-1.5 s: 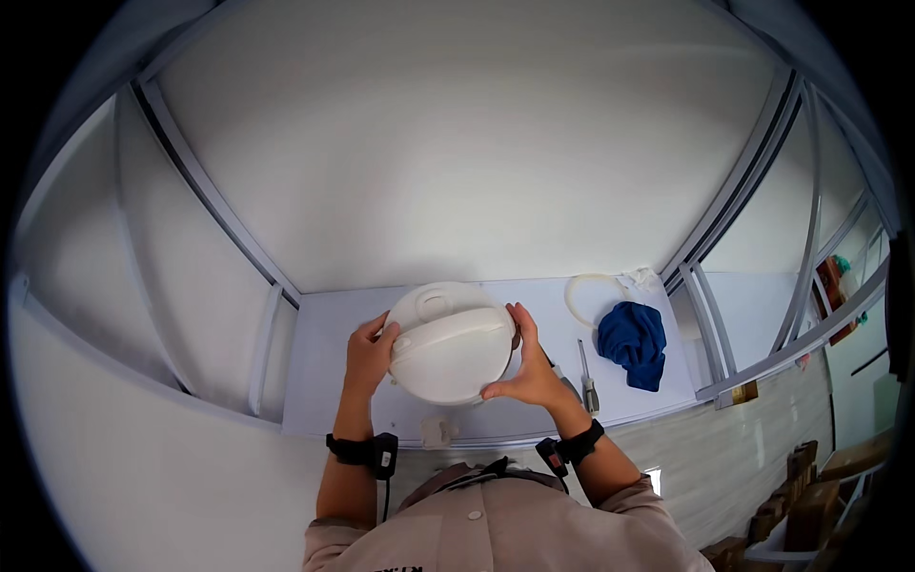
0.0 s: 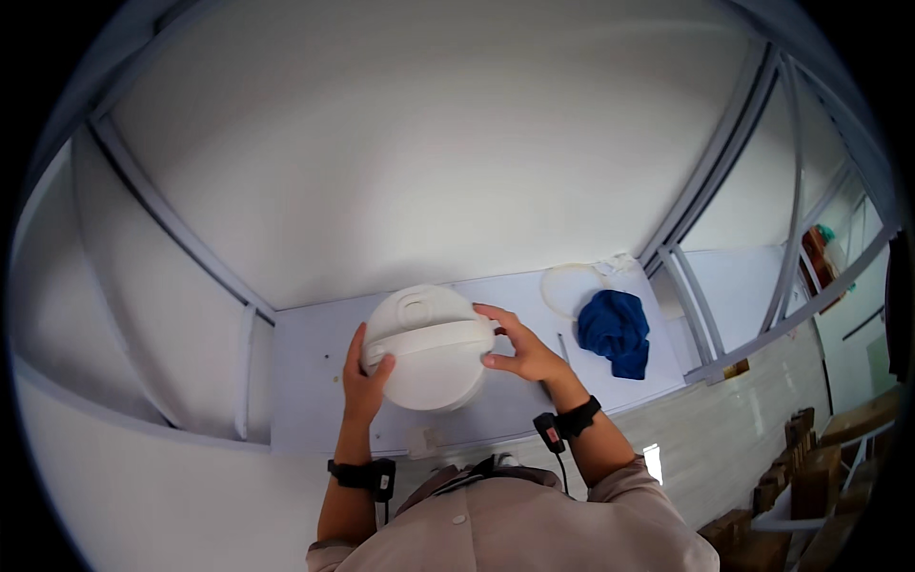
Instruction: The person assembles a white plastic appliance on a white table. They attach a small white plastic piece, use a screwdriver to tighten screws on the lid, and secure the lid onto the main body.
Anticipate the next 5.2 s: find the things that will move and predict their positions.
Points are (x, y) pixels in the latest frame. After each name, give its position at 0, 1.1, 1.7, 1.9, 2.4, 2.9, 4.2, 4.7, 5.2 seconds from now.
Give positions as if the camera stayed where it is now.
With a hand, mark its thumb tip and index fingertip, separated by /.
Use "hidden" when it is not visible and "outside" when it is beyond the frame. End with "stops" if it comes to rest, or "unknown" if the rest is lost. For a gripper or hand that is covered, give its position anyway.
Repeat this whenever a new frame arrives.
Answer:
white round lid with handle: (427, 346) (428, 348) (425, 349) (427, 348) (428, 347) (424, 345) (411, 333) stops
small white plastic piece: (423, 442) (423, 442) (423, 442) (423, 442) (423, 442) (423, 442) (423, 442) (423, 442) (440, 430)
left hand: (391, 354)/(365, 324) (387, 354)/(362, 328) (388, 357)/(361, 330) (393, 363)/(366, 331) (397, 364)/(370, 332) (378, 357)/(361, 342) (420, 430)/(386, 425) (437, 441)/(400, 427) (444, 443)/(417, 413)
right hand: (483, 364)/(478, 309) (480, 350)/(474, 310) (457, 351)/(461, 312) (454, 353)/(458, 314) (455, 349)/(459, 313) (453, 363)/(463, 317) (549, 395)/(548, 378) stops

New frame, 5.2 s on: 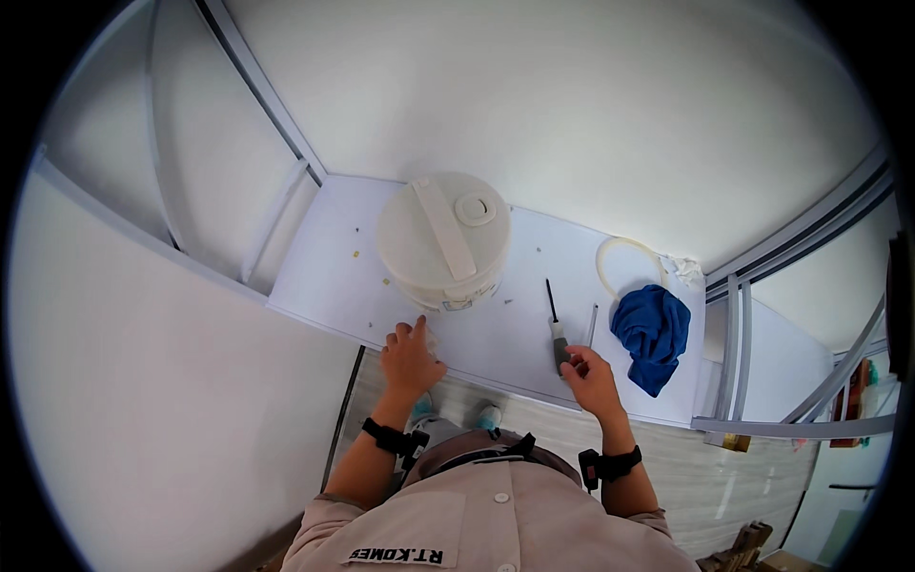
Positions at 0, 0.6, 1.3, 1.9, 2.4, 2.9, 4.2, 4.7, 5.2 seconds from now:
white appliance main body: (452, 297) (452, 297) (452, 297) (452, 297) (511, 277) (494, 279) (528, 287) stops
small white plastic piece: (430, 345) (531, 365) (582, 343) (548, 321) (497, 316) (483, 313) (496, 316) stops
left hand: (433, 361)/(420, 320) (513, 391)/(529, 333) (488, 352)/(492, 297) (444, 306)/(441, 261) (446, 311)/(452, 257) (452, 316)/(459, 258) (449, 311)/(454, 254) stops
right hand: (563, 368)/(567, 351) (535, 387)/(525, 352) (524, 374)/(545, 311) (501, 355)/(544, 301) (468, 342)/(510, 302) (456, 336)/(503, 299) (454, 325)/(495, 294) (450, 325)/(491, 296) (445, 320)/(485, 295)

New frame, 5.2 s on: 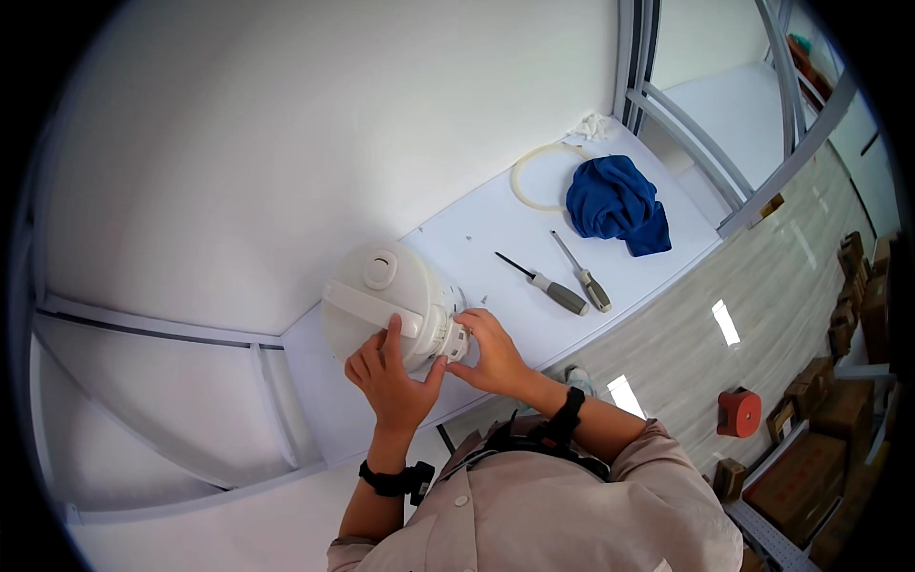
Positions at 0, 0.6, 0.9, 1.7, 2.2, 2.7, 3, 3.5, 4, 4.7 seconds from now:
small white plastic piece: (455, 340) (450, 337) (450, 337) (467, 318) (461, 331) (487, 310) (517, 293) (505, 308) (518, 307) (516, 311)
left hand: (437, 360)/(395, 318) (436, 355)/(392, 318) (435, 355)/(393, 319) (439, 351)/(397, 316) (446, 356)/(398, 316) (436, 357)/(396, 315) (425, 362)/(394, 315) (420, 365)/(392, 315) (415, 367)/(388, 315) (443, 337)/(389, 302)
right hand: (449, 364)/(456, 318) (441, 358)/(453, 316) (441, 357)/(453, 315) (462, 344)/(471, 295) (454, 356)/(460, 310) (478, 334)/(490, 288) (504, 314)/(521, 274) (498, 316)/(498, 288) (548, 288)/(499, 290) (543, 294)/(496, 292)

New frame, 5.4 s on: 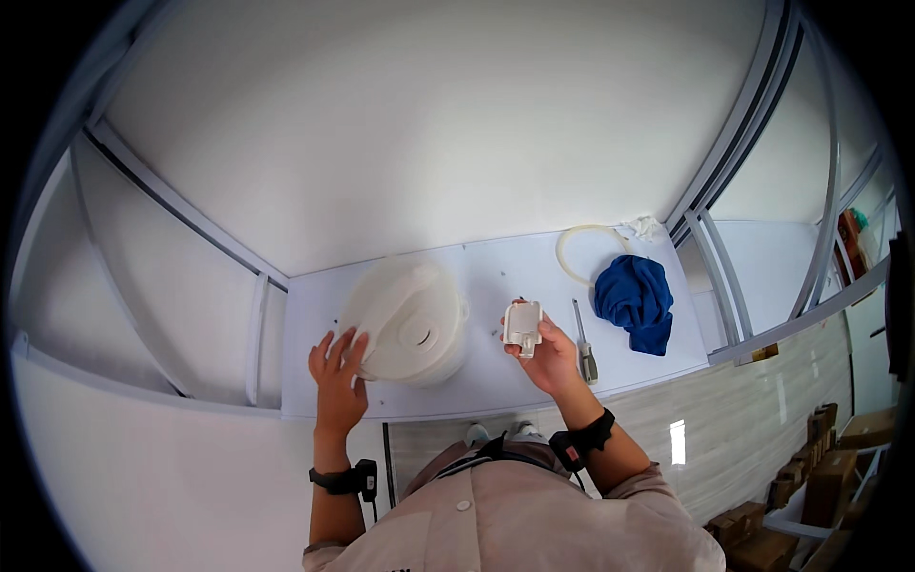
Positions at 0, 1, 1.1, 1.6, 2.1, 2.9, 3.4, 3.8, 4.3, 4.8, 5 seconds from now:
white round lid with handle: (399, 316) (370, 320) (365, 318) (387, 314) (428, 318) (435, 299) (438, 295) (443, 286) stops
white appliance main body: (448, 353) (434, 352) (429, 351) (444, 351) (474, 363) (465, 359) (466, 354) (475, 339) (491, 323) (497, 320) (499, 318)
small white plastic piece: (522, 325) (509, 332) (508, 334) (513, 332) (529, 325) (528, 331) (512, 344) (501, 344) (489, 347) stops
left hand: (356, 378)/(365, 336) (353, 351)/(327, 306) (346, 347)/(319, 306) (373, 342)/(337, 314) (418, 388)/(380, 344) (473, 362)/(423, 341) (462, 368)/(431, 337) (484, 351)/(444, 325) (488, 352)/(451, 322) stops
right hand: (542, 324)/(515, 303) (501, 355)/(502, 313) (500, 362)/(501, 316) (516, 345)/(507, 313) (561, 313)/(512, 307) (551, 302)/(522, 309) (528, 311)/(497, 336) (522, 326)/(495, 338) (502, 337)/(477, 346) (500, 332)/(473, 345) (492, 344)/(496, 333)

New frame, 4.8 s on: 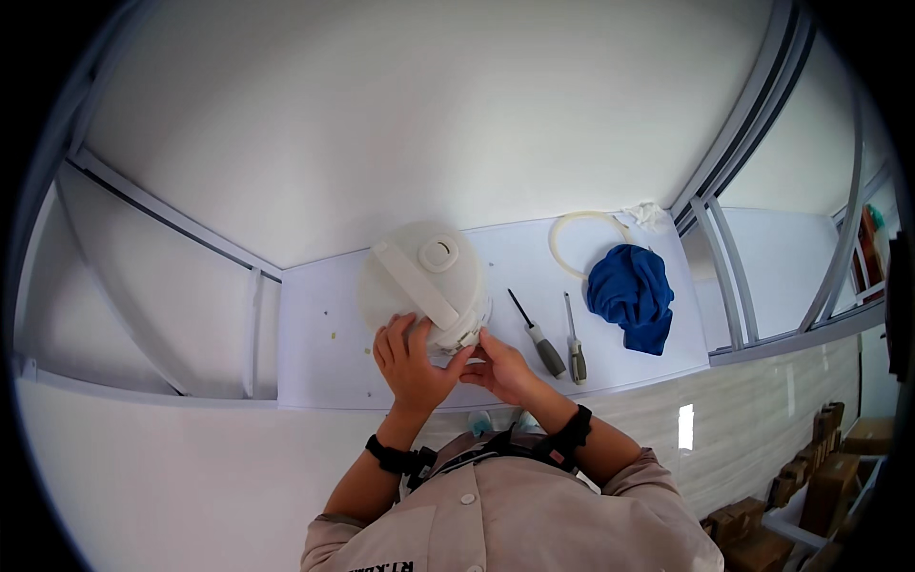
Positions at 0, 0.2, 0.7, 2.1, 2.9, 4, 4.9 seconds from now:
white appliance main body: (475, 319) (477, 317) (475, 312) (475, 306) (475, 304) (439, 338) (439, 338)
left hand: (467, 345)/(427, 320) (466, 345)/(427, 319) (463, 341)/(428, 319) (464, 339)/(423, 315) (453, 343)/(423, 315) (463, 333)/(424, 312) (419, 360)/(390, 348)
right hand: (483, 327)/(457, 339) (473, 341)/(481, 328) (464, 354)/(481, 314) (467, 353)/(482, 314) (470, 356)/(483, 315) (499, 354)/(506, 320) (541, 355)/(544, 327)

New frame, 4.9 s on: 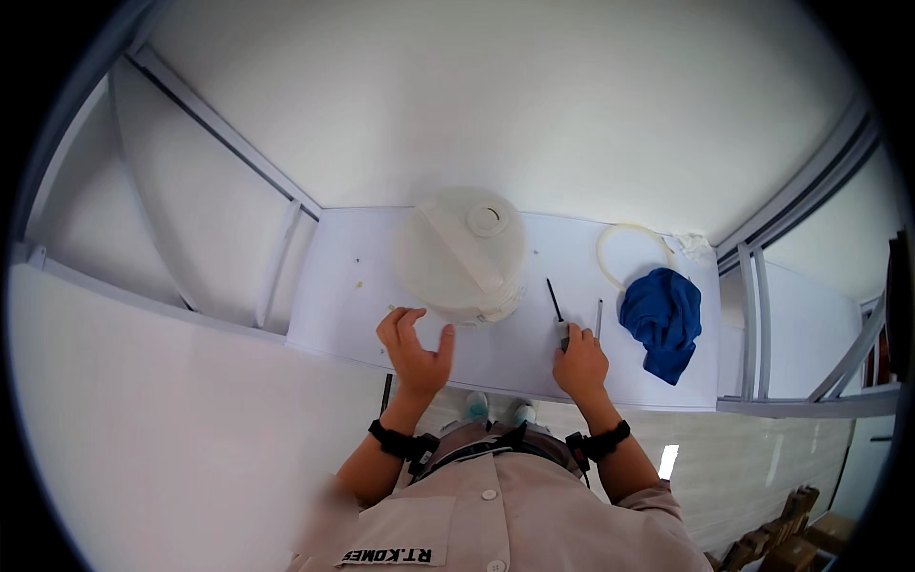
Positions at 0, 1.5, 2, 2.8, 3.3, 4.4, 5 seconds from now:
gray-handled screwdriver with black shaft: (562, 329) (529, 345) (557, 374) (554, 473) (563, 471) (561, 437) (549, 419)
left hand: (445, 329)/(419, 310) (395, 344)/(389, 351) (386, 335)/(383, 346) (477, 330)/(492, 335) (487, 334)/(502, 338) (503, 323)/(517, 326) (504, 307)/(516, 308)
right hand: (561, 354)/(570, 328) (566, 368)/(577, 339) (571, 381)/(584, 354) (562, 421)/(561, 392) (561, 424)/(559, 395) (567, 399)/(559, 386) (558, 382)/(550, 371)

